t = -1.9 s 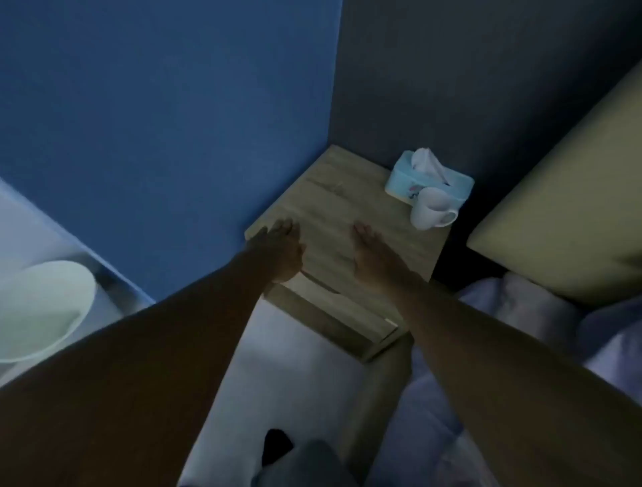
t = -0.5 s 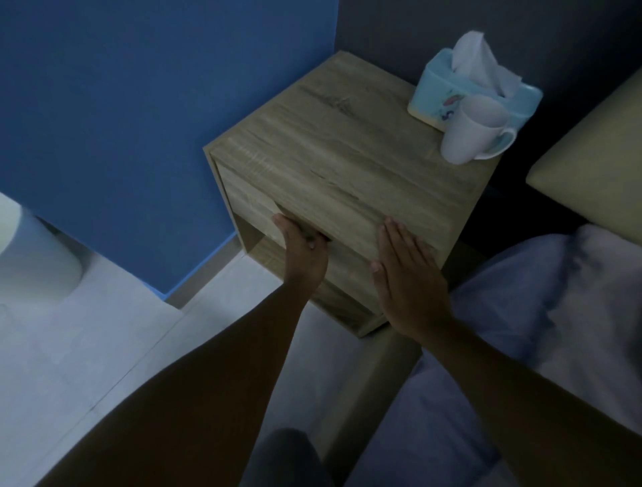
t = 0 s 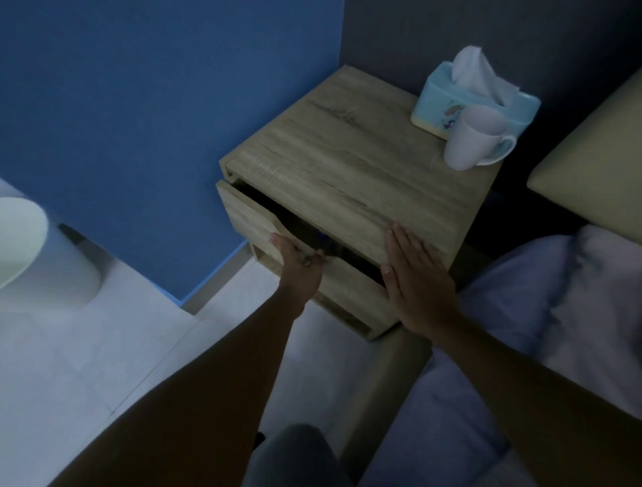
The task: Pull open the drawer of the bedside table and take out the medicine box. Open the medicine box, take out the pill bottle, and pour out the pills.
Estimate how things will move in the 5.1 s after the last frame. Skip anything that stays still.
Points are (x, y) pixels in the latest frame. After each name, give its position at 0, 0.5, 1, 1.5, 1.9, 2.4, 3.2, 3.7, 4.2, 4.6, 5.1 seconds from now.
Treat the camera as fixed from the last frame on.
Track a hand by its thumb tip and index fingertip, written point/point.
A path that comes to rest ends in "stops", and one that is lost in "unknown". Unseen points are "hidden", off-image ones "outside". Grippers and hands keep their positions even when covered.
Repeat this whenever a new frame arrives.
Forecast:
wooden drawer: (299, 251) (282, 277) (274, 290) (290, 295) stops
clear medicine box with blue handle: hidden (286, 296) (286, 296) (286, 296) (268, 270) (233, 242) (272, 124) (277, 119) (282, 120) (282, 121) (287, 128)
left hand: (323, 249)/(274, 230) (284, 296)/(239, 270) (260, 327)/(210, 297) (261, 277)/(242, 233) (258, 245)/(246, 230) (218, 197)/(193, 186) (243, 100)/(232, 101) (265, 139)/(246, 136) (263, 162)/(260, 154) (265, 173)/(262, 145) (270, 178)/(257, 122)
right hand: (388, 263)/(393, 233) (386, 264)/(392, 234) (386, 263)/(390, 235) (335, 299)/(332, 281) (336, 274)/(348, 272) (325, 251)/(325, 246) (333, 128)/(345, 140) (331, 144)/(360, 113) (309, 183)/(358, 112) (308, 157)/(344, 117) (379, 57)/(381, 31)

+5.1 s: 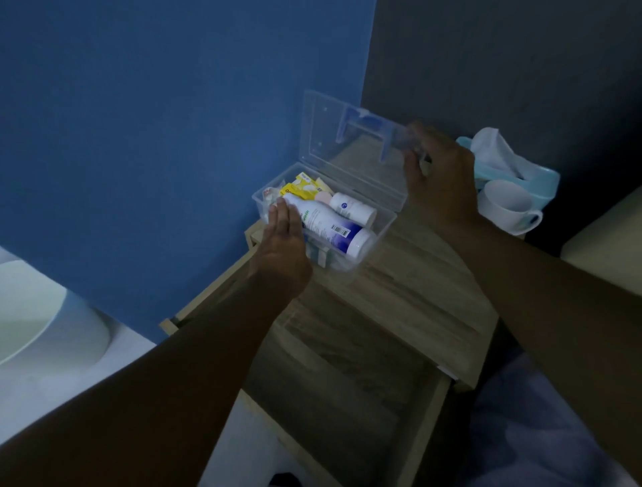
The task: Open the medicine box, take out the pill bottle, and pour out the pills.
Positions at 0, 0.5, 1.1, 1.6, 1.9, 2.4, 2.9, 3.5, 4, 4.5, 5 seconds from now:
small clear pill bottle: hidden hidden hidden hidden (338, 180) (399, 207) (422, 217) (420, 229) (428, 234) (424, 258) (424, 263)
round pink bottle cap: (323, 198) (323, 198) (323, 198) (324, 196) (334, 174) (407, 196) (433, 206) (438, 217) (442, 222) (477, 258) (468, 287)
left hand: (299, 253)/(288, 201) (291, 254)/(291, 200) (289, 250)/(289, 200) (291, 248)/(290, 200) (291, 250)/(289, 203) (388, 188)/(411, 202) (411, 200)/(441, 205) (409, 220)/(431, 219) (415, 234)/(432, 230) (431, 262)/(422, 247) (433, 262)/(424, 248)
right hand: (411, 149)/(412, 125) (407, 194)/(429, 164) (323, 198)/(315, 185) (321, 196)/(317, 193) (332, 180)/(324, 168) (404, 202)/(403, 194) (432, 206)/(419, 185) (420, 231)/(412, 177) (448, 224)/(423, 202) (464, 264)/(472, 259) (459, 293)/(467, 289)

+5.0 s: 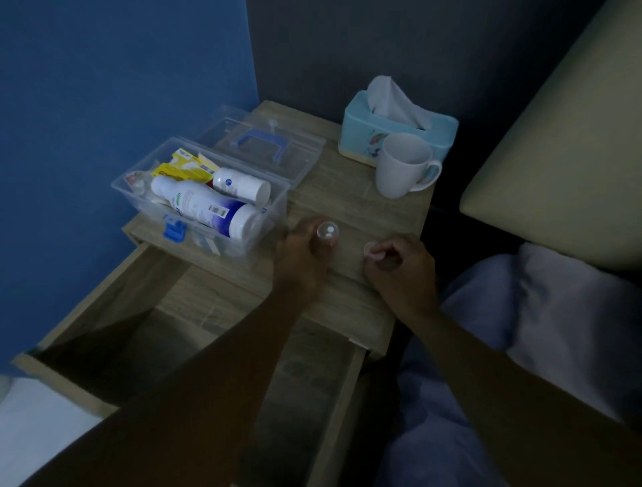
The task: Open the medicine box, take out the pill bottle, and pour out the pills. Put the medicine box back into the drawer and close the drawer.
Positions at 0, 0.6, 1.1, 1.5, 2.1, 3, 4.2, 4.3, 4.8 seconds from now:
clear medicine box with blue handle: (203, 199) (203, 199) (203, 199) (203, 199) (203, 199) (203, 199) (200, 199) (197, 197) (189, 193)
small clear pill bottle: (327, 233) (330, 246) stops
white mug: (402, 166) (402, 166) (402, 166) (398, 165) (378, 172) (362, 207) stops
left hand: (333, 231)/(327, 217) (342, 261)/(320, 224) (319, 289)/(302, 254) (319, 289)/(302, 255) (320, 289)/(303, 253) (317, 291)/(303, 251) (166, 257)/(147, 195) (173, 262)/(148, 200) (182, 259)/(174, 228)
right hand: (367, 258)/(374, 254) (361, 275)/(379, 229) (395, 192)/(410, 159) (382, 170)/(418, 142) (359, 183)/(388, 146) (347, 224)/(379, 176) (268, 85)/(280, 110) (241, 121)/(259, 139) (215, 224)/(215, 191)

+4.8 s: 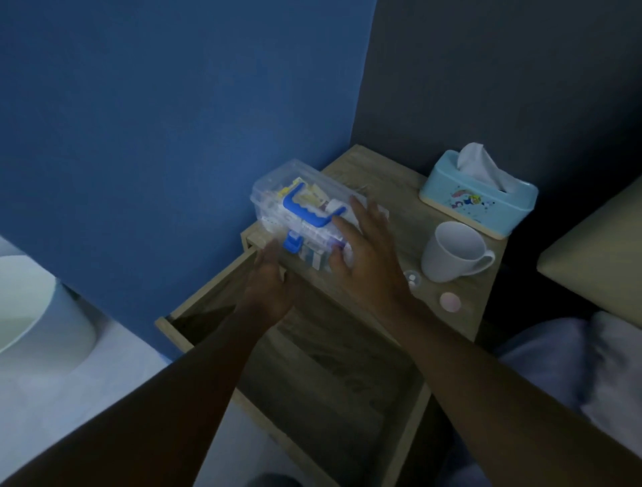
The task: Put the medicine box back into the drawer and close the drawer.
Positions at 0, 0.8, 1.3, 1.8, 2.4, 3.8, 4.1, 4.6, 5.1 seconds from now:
wooden drawer: (306, 363) (306, 363) (306, 363) (306, 363) (306, 363) (306, 363) (306, 363) (306, 363) (290, 376)
clear medicine box with blue handle: (316, 216) (319, 216) (319, 215) (319, 215) (321, 219) (308, 354) stops
left hand: (298, 268)/(293, 241) (296, 234)/(280, 219) (294, 246)/(285, 225) (283, 241)/(269, 218) (278, 183)/(266, 192) (270, 320)/(259, 321) (274, 328)/(259, 320) (268, 338)/(255, 301) (244, 387)/(199, 349)
right hand: (336, 244)/(337, 218) (335, 249)/(333, 221) (337, 252)/(334, 222) (331, 244)/(337, 215) (368, 213)/(375, 218) (362, 370)/(357, 363) (362, 372)/(357, 363) (372, 375)/(379, 343) (427, 365)/(428, 325)

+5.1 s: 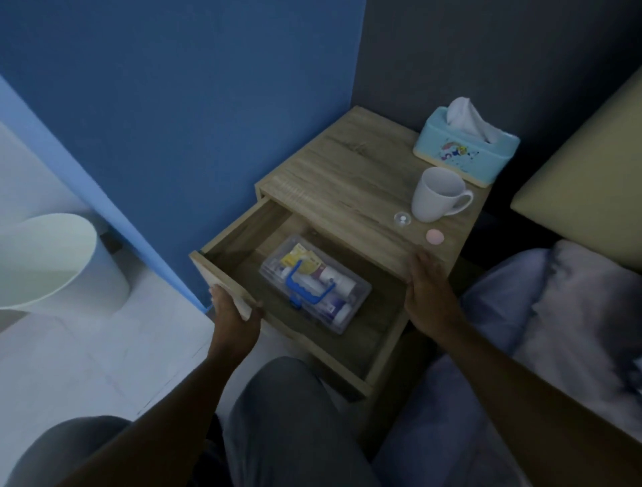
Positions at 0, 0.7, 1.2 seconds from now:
wooden drawer: (301, 291) (320, 274) (324, 255)
left hand: (264, 300)/(227, 273) (299, 267)/(272, 252) (325, 236)/(290, 226)

